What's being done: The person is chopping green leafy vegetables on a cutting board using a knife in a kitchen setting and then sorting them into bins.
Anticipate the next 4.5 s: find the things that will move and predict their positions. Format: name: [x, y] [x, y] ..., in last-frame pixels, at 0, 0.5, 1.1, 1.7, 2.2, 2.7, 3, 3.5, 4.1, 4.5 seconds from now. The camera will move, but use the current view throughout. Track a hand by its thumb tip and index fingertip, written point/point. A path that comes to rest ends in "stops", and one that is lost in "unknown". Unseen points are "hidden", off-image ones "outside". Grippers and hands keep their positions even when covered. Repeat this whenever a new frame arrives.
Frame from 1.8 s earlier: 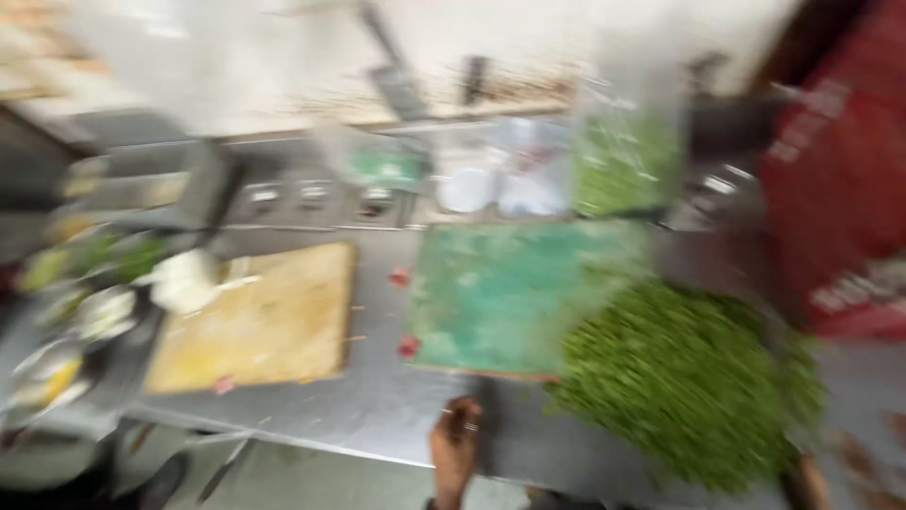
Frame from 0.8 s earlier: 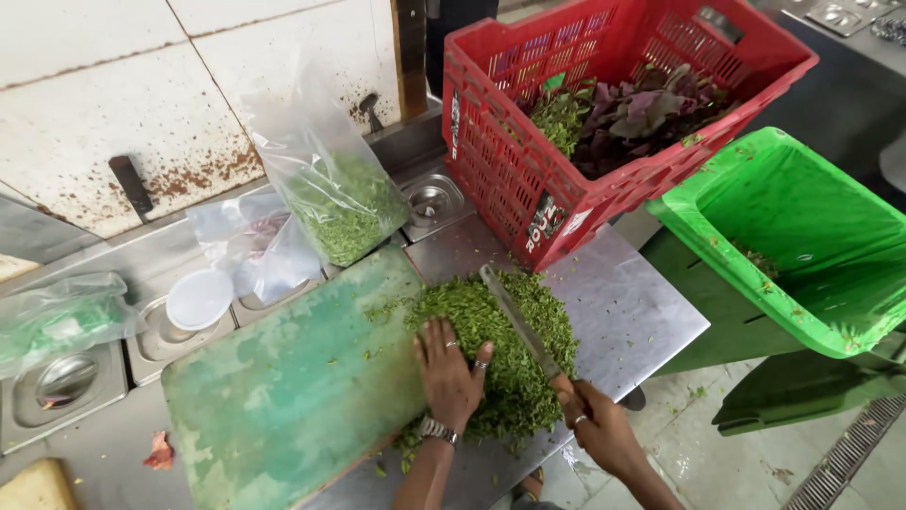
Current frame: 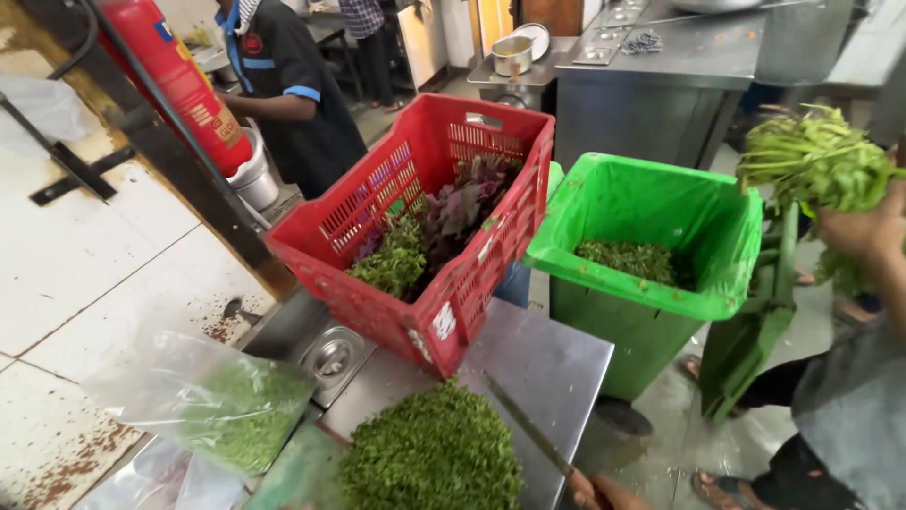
long knife with wooden handle: [539, 438] [589, 418] [647, 396] [616, 327] [619, 295] [623, 293] [691, 122] [723, 90] [715, 95] [721, 74]
bunch of green leafy vegetables: [392, 258] [392, 258] [392, 258] [411, 240] [396, 255] [406, 178] [578, 166] [681, 152] [684, 142] [670, 160]

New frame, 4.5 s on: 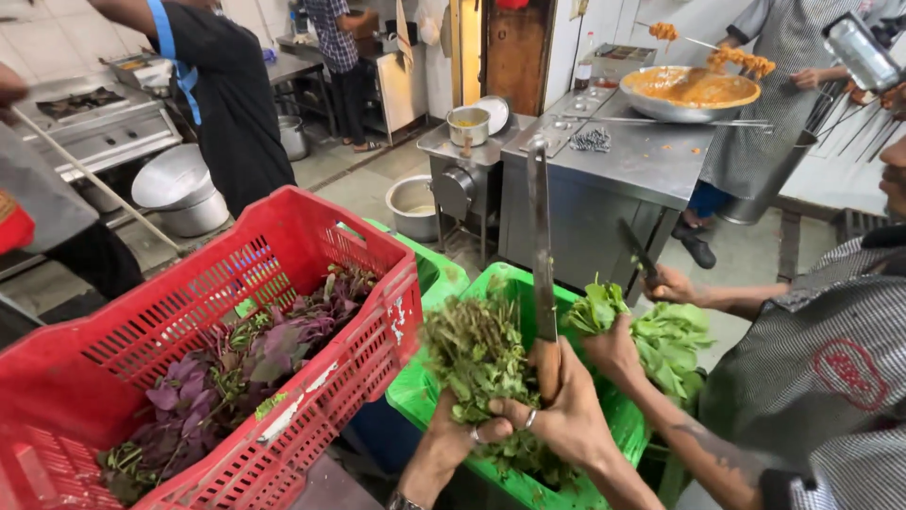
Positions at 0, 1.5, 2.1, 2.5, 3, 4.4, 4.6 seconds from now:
long knife with wooden handle: [544, 280] [564, 402] [505, 375] [505, 402] [532, 400] [491, 349] [495, 341]
bunch of green leafy vegetables: [484, 371] [463, 355] [500, 346] [478, 340] [479, 354] [475, 327] [482, 341]
left hand: [506, 425]/[495, 388] [470, 386]/[449, 379] [488, 391]/[465, 372] [463, 389]/[431, 373] [451, 402]/[435, 380] [430, 362]/[442, 337] [437, 371]/[449, 353]
right hand: [496, 404]/[530, 359] [569, 457]/[575, 468] [523, 419]/[539, 424] [514, 440]/[529, 441] [549, 451]/[563, 460] [508, 391]/[520, 401] [504, 386]/[518, 395]

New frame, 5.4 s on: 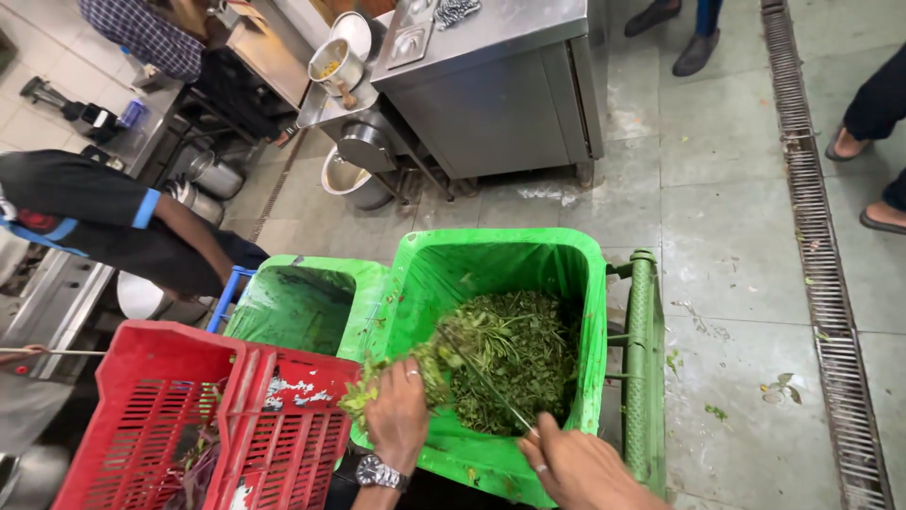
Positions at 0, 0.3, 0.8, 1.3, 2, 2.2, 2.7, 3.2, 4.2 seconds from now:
long knife with wooden handle: [495, 391] [435, 349] [484, 362] [520, 404] [465, 355] [467, 367] [439, 404] [513, 332] [500, 276]
bunch of green leafy vegetables: [403, 380] [398, 371] [392, 357] [377, 357] [433, 368] [430, 368] [416, 377] [432, 383] [444, 425]
left hand: [411, 390]/[408, 357] [415, 372]/[415, 352] [400, 356]/[400, 330] [392, 371]/[374, 342] [423, 392]/[404, 351] [425, 396]/[405, 358] [416, 393]/[404, 376] [451, 402]/[424, 374] [460, 446]/[429, 419]
right hand: [523, 445]/[543, 441] [472, 397]/[484, 401] [500, 405]/[520, 403] [529, 448]/[547, 458] [479, 362]/[475, 391] [483, 381]/[482, 412] [471, 408]/[471, 441] [530, 382]/[547, 376] [527, 324]/[535, 315]

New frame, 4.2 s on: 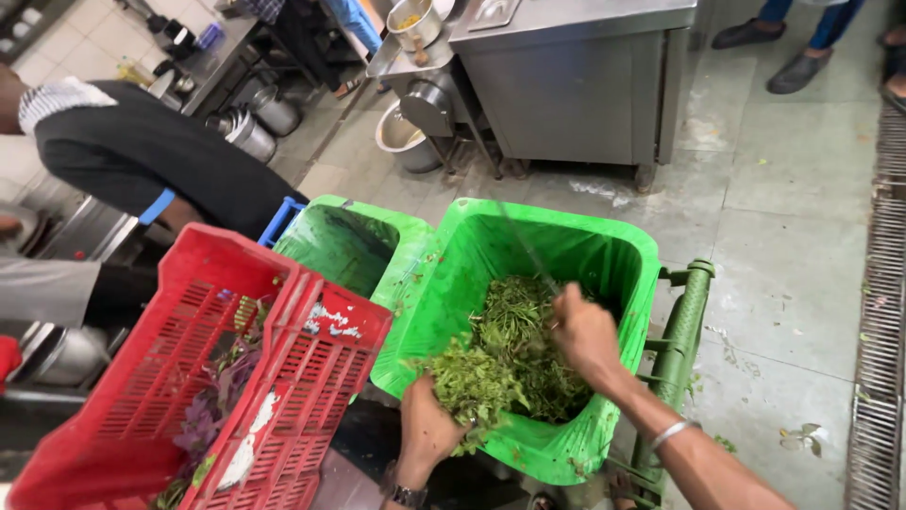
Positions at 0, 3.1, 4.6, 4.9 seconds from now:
long knife with wooden handle: [535, 261] [409, 456] stops
bunch of green leafy vegetables: [464, 385] outside outside outside
left hand: [476, 408]/[450, 377] outside outside outside

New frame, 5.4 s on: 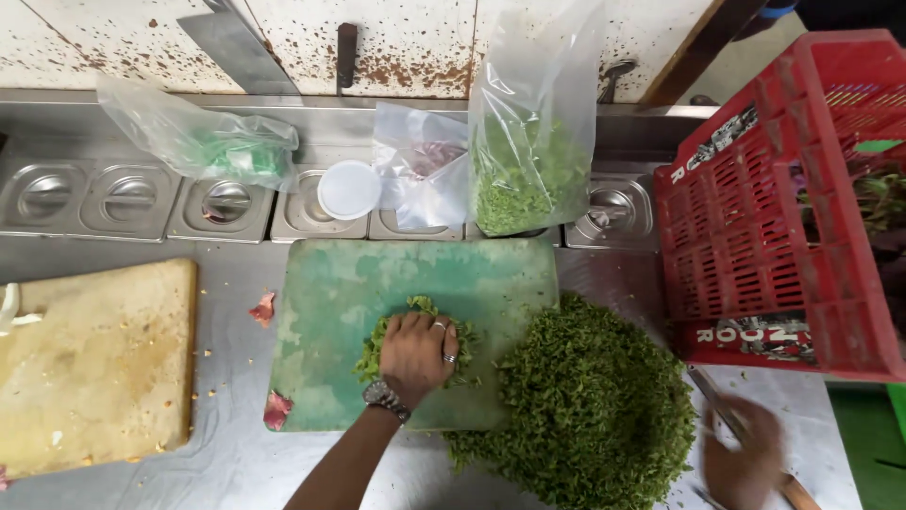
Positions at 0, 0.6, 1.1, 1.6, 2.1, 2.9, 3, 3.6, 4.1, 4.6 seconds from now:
long knife with wooden handle: [743, 433] [714, 473] [502, 408] [508, 423] [505, 408] [495, 410] [494, 388] [489, 389] [486, 425] [565, 386]
bunch of green leafy vegetables: [416, 347] [416, 364] [443, 398] [436, 394] [434, 387] stops
left hand: [450, 330]/[445, 326] [447, 347]/[445, 336] [481, 383]/[473, 360] [478, 376]/[472, 357] [478, 376]/[472, 357] [476, 367]/[471, 352] [476, 366]/[470, 352] [472, 360]/[467, 349] stops
right hand: [704, 411]/[724, 402] outside [511, 495]/[522, 490] [508, 503]/[525, 509] [500, 492]/[522, 485] [480, 486]/[497, 471] [481, 481]/[498, 474] [465, 471]/[478, 469] [458, 505]/[473, 491] [546, 457]/[560, 453]

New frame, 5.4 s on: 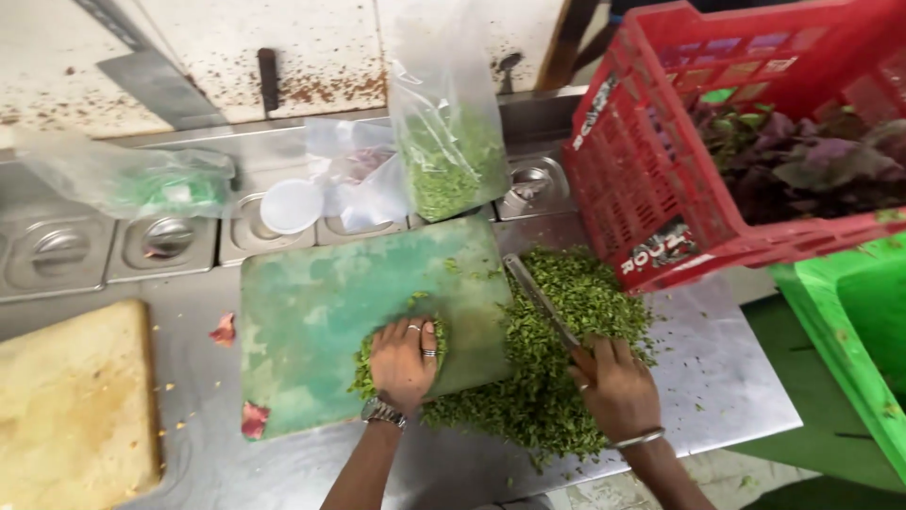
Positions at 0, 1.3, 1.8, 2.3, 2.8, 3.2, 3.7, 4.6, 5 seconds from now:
long knife with wooden handle: [549, 315] [557, 312] [558, 324] [497, 379] [485, 361] [487, 356] [479, 349] [478, 350] [468, 349]
bunch of green leafy vegetables: [401, 354] [409, 326] [416, 349] [438, 368] [436, 359] [434, 360] [433, 353] stops
left hand: [428, 327]/[425, 322] [433, 302]/[429, 298] [444, 322]/[442, 319] [471, 343]/[466, 330] [470, 341]/[465, 329] [469, 335]/[464, 325] [467, 333]/[463, 322] stops
right hand: [564, 372]/[583, 344] [568, 371]/[587, 349] [578, 391]/[589, 369] [509, 447]/[530, 445] [494, 445]/[513, 438] [495, 443]/[509, 428] [475, 438]/[484, 429] [471, 434]/[479, 427] [459, 441]/[481, 415]

